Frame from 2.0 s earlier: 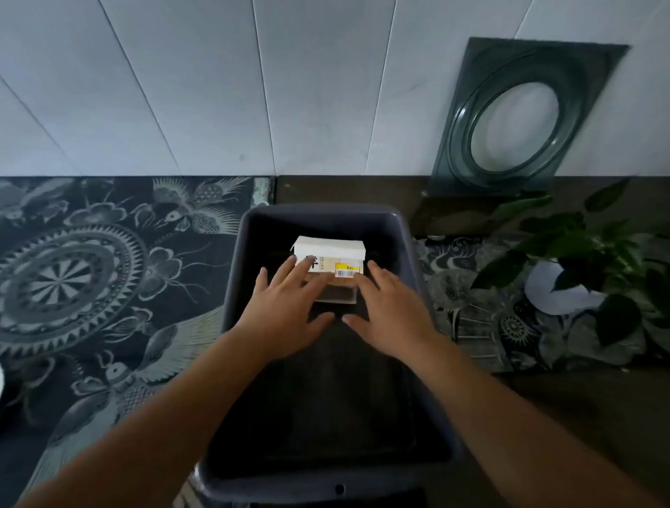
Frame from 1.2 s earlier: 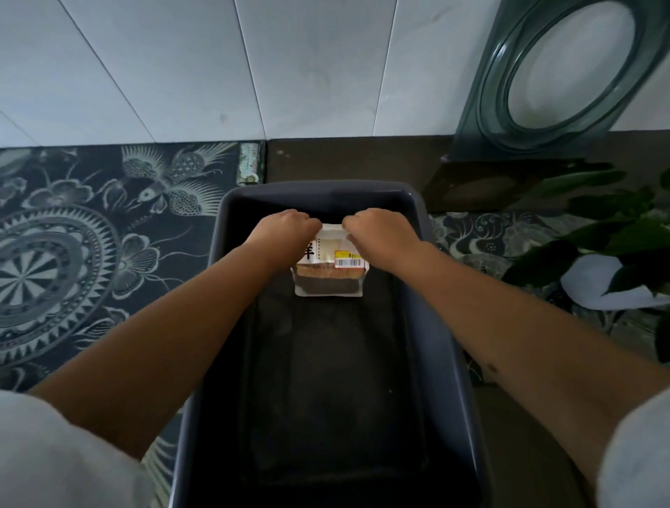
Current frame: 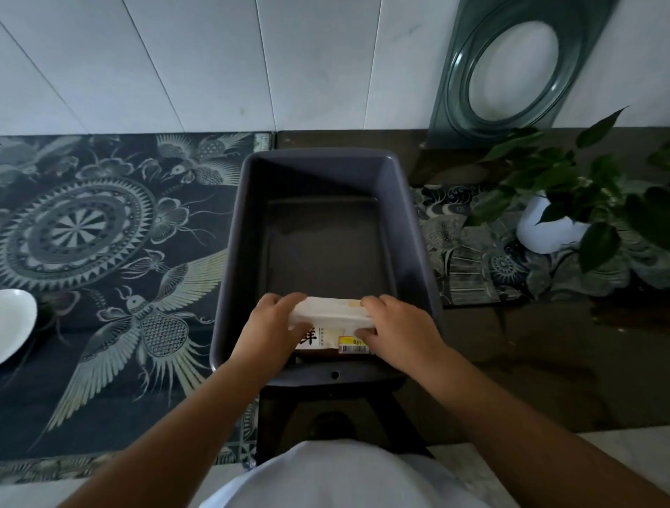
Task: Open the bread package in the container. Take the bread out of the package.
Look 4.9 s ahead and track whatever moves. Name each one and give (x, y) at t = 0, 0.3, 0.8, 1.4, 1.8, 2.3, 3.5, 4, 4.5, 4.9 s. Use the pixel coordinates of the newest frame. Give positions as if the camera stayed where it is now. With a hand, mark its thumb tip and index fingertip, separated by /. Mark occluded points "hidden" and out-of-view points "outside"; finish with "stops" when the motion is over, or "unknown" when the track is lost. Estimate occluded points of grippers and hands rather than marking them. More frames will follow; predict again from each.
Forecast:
white paper bread bag: (332, 325) (332, 321) (334, 329) (334, 333) (338, 336) (330, 301) (341, 310) (334, 317) (358, 310) (363, 310)
left hand: (308, 325)/(304, 296) (301, 329)/(297, 295) (298, 316)/(308, 307) (312, 314)/(317, 310) (322, 331)/(332, 301) (315, 359)/(322, 362) (300, 367)/(312, 324) (297, 345)/(331, 323) (288, 366)/(324, 343) (296, 370)/(318, 345)
right hand: (355, 331)/(361, 306) (354, 332)/(359, 297) (359, 310)/(361, 299) (347, 329)/(341, 296) (338, 309)/(339, 318) (339, 239)/(339, 248) (360, 324)/(366, 286) (294, 322)/(293, 307) (276, 318)/(274, 283) (302, 327)/(298, 304)

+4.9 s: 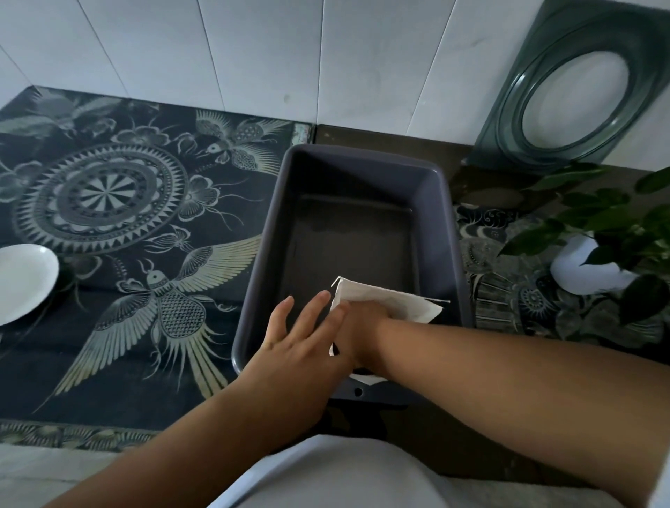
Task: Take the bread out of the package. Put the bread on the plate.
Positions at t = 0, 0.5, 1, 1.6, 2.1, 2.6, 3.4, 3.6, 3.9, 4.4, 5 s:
white paper bread bag: (379, 319) (381, 320) (384, 322) (390, 309) (397, 265) stops
stack of brown bread slices: hidden hidden (356, 331) (402, 281) (452, 248) (409, 302) (347, 401) outside outside outside outside
left hand: (324, 383)/(350, 361) (353, 364)/(354, 329) (374, 344)/(371, 274) (385, 320)/(365, 235) (426, 262)/(417, 215) (398, 290)/(391, 263) (313, 412)/(309, 394) outside outside unknown
right hand: (328, 335)/(325, 309) (344, 320)/(347, 317) (364, 317)/(364, 312) (401, 276)/(404, 251) (442, 255)/(416, 189) (423, 307)/(412, 273) (356, 378)/(342, 353) (239, 507)/(225, 479) outside outside outside

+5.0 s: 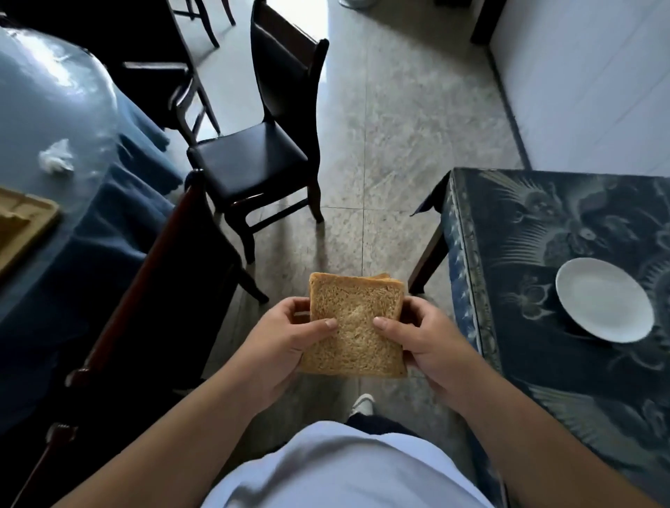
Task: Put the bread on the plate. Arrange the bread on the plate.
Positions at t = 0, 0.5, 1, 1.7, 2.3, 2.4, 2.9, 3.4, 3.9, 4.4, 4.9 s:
stack of brown bread slices: (355, 325) (352, 209) (445, 177) (557, 272) (616, 266) (625, 268) (641, 293) (645, 294) (642, 294) (641, 292) (631, 290)
left hand: (339, 324)/(328, 308) (338, 199)/(331, 200) (438, 162)/(440, 168) (565, 246)/(559, 255) (625, 244)/(621, 252) (635, 245)/(627, 251) (651, 272)/(644, 273) (647, 280)/(652, 282) (645, 280)/(637, 278) (641, 278)/(635, 275) (616, 276)/(617, 276)
right hand: (373, 321)/(377, 305) (369, 207)/(371, 204) (459, 176)/(467, 178) (570, 287)/(583, 293) (632, 276)/(646, 284) (638, 276)/(647, 288) (650, 301)/(662, 316) (649, 298)/(659, 319) (643, 295)/(653, 320) (638, 296)/(653, 319) (627, 291)/(644, 315)

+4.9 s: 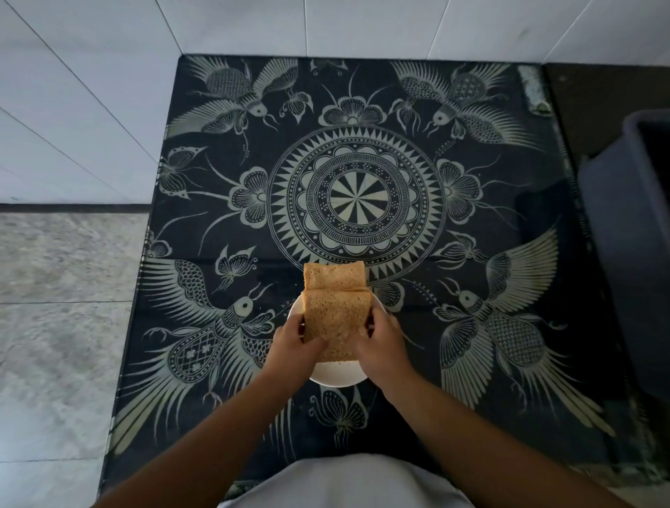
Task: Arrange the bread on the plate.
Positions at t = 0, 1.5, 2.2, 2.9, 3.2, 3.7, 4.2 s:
stack of brown bread slices: (336, 313) (336, 326) (336, 326) (338, 330) (339, 333) (339, 331) (336, 339)
left hand: (324, 339)/(315, 315) (329, 361)/(313, 333) (330, 369)/(319, 340) (328, 369)/(320, 346) (332, 347)/(321, 313) (329, 354)/(320, 315) (326, 371)/(302, 331)
right hand: (340, 325)/(359, 300) (342, 358)/(359, 328) (346, 355)/(357, 333) (345, 358)/(353, 337) (347, 336)/(360, 301) (351, 335)/(361, 309) (343, 359)/(354, 333)

